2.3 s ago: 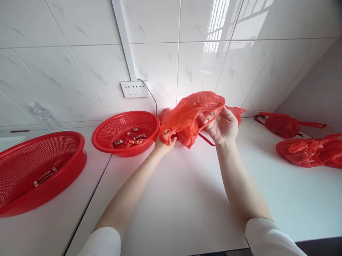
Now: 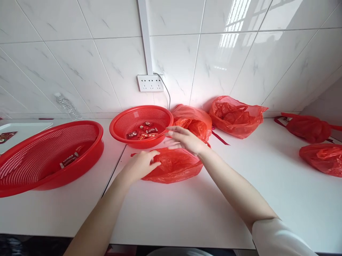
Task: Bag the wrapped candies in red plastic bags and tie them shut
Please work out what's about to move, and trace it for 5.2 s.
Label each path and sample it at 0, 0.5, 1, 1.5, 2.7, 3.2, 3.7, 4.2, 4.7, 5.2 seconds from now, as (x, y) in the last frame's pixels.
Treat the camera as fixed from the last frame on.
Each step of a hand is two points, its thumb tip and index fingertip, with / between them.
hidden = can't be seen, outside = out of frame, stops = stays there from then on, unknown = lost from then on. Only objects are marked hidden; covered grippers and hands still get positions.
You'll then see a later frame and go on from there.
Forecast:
red plastic colander basket: (142, 126) (140, 126) (166, 112) (169, 105) (162, 81) outside (51, 159) stops
red plastic colander basket: (52, 156) (52, 156) (52, 156) (52, 156) (65, 152) (122, 128) (122, 130) (128, 124) stops
red plastic bag: (172, 166) (166, 163) (173, 160) (168, 154) (167, 158) (167, 158) (167, 158) (168, 156) (172, 141) (177, 140)
bunch of wrapped candies: (143, 131) (142, 131) (163, 126) (175, 133) (171, 156) (171, 156) (171, 156) (171, 156) hidden hidden
bunch of wrapped candies: (70, 158) (70, 158) (70, 158) (70, 158) (77, 160) (126, 134) (126, 135) (130, 131) stops
left hand: (158, 163)/(156, 159) (144, 163)/(141, 166) (145, 153)/(148, 149) (146, 152)/(149, 143) (115, 143)/(109, 146) (137, 145)/(139, 136) (131, 146)/(137, 137) (147, 147)/(145, 151) (130, 106)/(132, 108) (146, 111)/(148, 93)
right hand: (170, 134)/(168, 130) (165, 130)/(165, 129) (201, 123)/(200, 122) (213, 128)/(209, 123) (208, 120)/(203, 121) (62, 189)/(66, 193) (62, 188)/(68, 182) (192, 158)/(192, 153) (210, 104)/(212, 113) (230, 106)/(233, 100)

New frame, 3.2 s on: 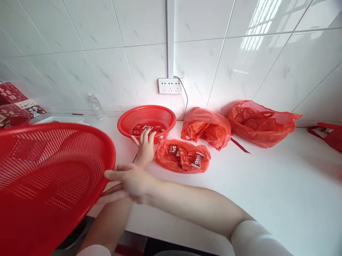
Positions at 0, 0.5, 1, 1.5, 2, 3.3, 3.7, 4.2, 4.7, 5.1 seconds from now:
red plastic colander basket: (48, 181) (100, 142) stops
red plastic bag: (183, 156) (183, 156) (184, 155) (194, 139) (202, 137) (197, 149) (200, 148) (196, 149) (203, 144) (200, 132)
left hand: (155, 142)/(157, 134) (150, 142)/(156, 134) (165, 144)/(163, 148) (157, 104)/(158, 106) (174, 109)/(175, 92) (198, 119)/(196, 130) (197, 121)/(197, 127) (196, 129)/(198, 136) (188, 120)/(191, 125) (162, 117)/(161, 125)
right hand: (100, 170)/(102, 173) (96, 171)/(99, 167) (209, 160)/(208, 156) (238, 105)/(238, 114) (260, 107)/(265, 102) (213, 126)/(213, 127) (211, 143)/(211, 144) (208, 122)/(202, 106) (216, 127)/(212, 126) (248, 124)/(243, 125)

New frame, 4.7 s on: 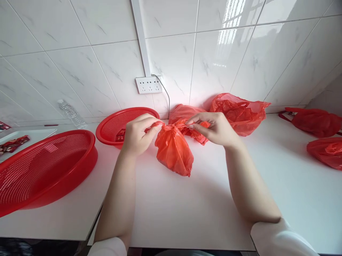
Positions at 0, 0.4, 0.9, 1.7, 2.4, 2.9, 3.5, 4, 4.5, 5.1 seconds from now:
red plastic bag: (174, 149) (174, 135) (181, 152) (281, 141) (307, 130) stops
red plastic bag: hidden hidden hidden hidden (195, 130) (201, 128) (204, 116) (168, 137) (168, 156) (167, 156)
left hand: (161, 124)/(165, 129) (137, 122)/(138, 131) (147, 137)/(146, 133) (145, 136)/(145, 133) (161, 138)/(163, 135) (192, 137)/(190, 128) (188, 127)/(191, 126) (173, 139)/(171, 143) (147, 162)/(143, 157) (164, 154)/(163, 160)
right hand: (191, 127)/(187, 126) (222, 120)/(217, 122) (187, 141)/(182, 134) (289, 138)/(286, 137) (197, 132)/(196, 129) (214, 111)/(215, 116) (223, 103)/(222, 108) (172, 146)/(174, 127) (201, 144)/(198, 144) (174, 165)/(172, 170)

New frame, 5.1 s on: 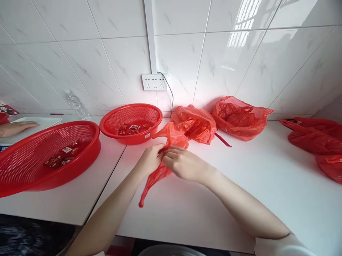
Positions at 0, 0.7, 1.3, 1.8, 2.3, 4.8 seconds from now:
red plastic colander basket: (131, 123) (131, 123) (131, 123) (131, 121) (165, 112) (15, 180)
red plastic bag: (166, 153) (171, 161) (166, 153) (162, 157) (171, 164) (165, 158)
bunch of wrapped candies: (133, 129) (133, 129) (133, 129) (135, 127) (166, 134) (164, 156)
left hand: (163, 151)/(162, 156) (157, 170)/(164, 169) (153, 158)/(158, 160) (151, 165)/(151, 165) (157, 167)/(155, 167) unknown
right hand: (171, 162)/(169, 167) (182, 160)/(184, 156) (166, 121)/(164, 125) (156, 124)/(154, 124) (204, 120)/(201, 119) (89, 165)/(76, 164)

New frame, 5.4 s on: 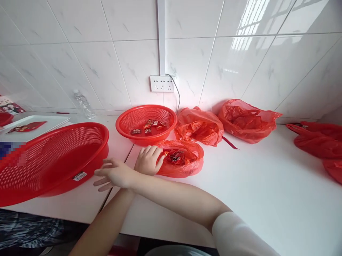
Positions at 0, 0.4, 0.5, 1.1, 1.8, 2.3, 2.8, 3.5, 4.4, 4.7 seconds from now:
red plastic bag: (179, 158) (174, 161) (174, 159) (179, 159) (181, 152) (185, 151) (180, 154) (196, 149) (186, 161) (192, 157)
bunch of wrapped candies: (175, 156) (175, 157) (176, 157) (179, 156) (183, 153) (179, 156) (177, 153) hidden hidden hidden
left hand: (159, 157)/(161, 153) (152, 167)/(152, 162) (150, 166)/(152, 162) (155, 156)/(152, 160) (162, 144)/(150, 148) (164, 139)/(163, 156) (144, 151)/(142, 156) (203, 133)/(203, 120) (196, 129)/(191, 142) (190, 124)/(198, 117)

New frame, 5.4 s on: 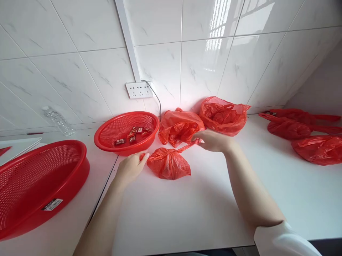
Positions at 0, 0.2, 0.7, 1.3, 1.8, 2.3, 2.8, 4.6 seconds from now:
red plastic bag: (169, 164) (169, 163) (229, 163) (281, 137) stops
red plastic bag: hidden hidden hidden (182, 133) (176, 142) (160, 151) (162, 154) (156, 173)
left hand: (146, 154)/(146, 158) (138, 150)/(140, 145) (138, 150)/(136, 141) (143, 154)/(139, 141) (163, 161)/(153, 141) (149, 150)/(150, 150) (163, 160)/(158, 152) (153, 176)/(156, 170)
right hand: (199, 144)/(193, 143) (174, 156)/(169, 144) (236, 153)/(230, 152) (198, 134)/(196, 130) (181, 129)/(186, 133) (174, 144)/(178, 148) (173, 138)/(175, 139) (162, 180)/(160, 170)

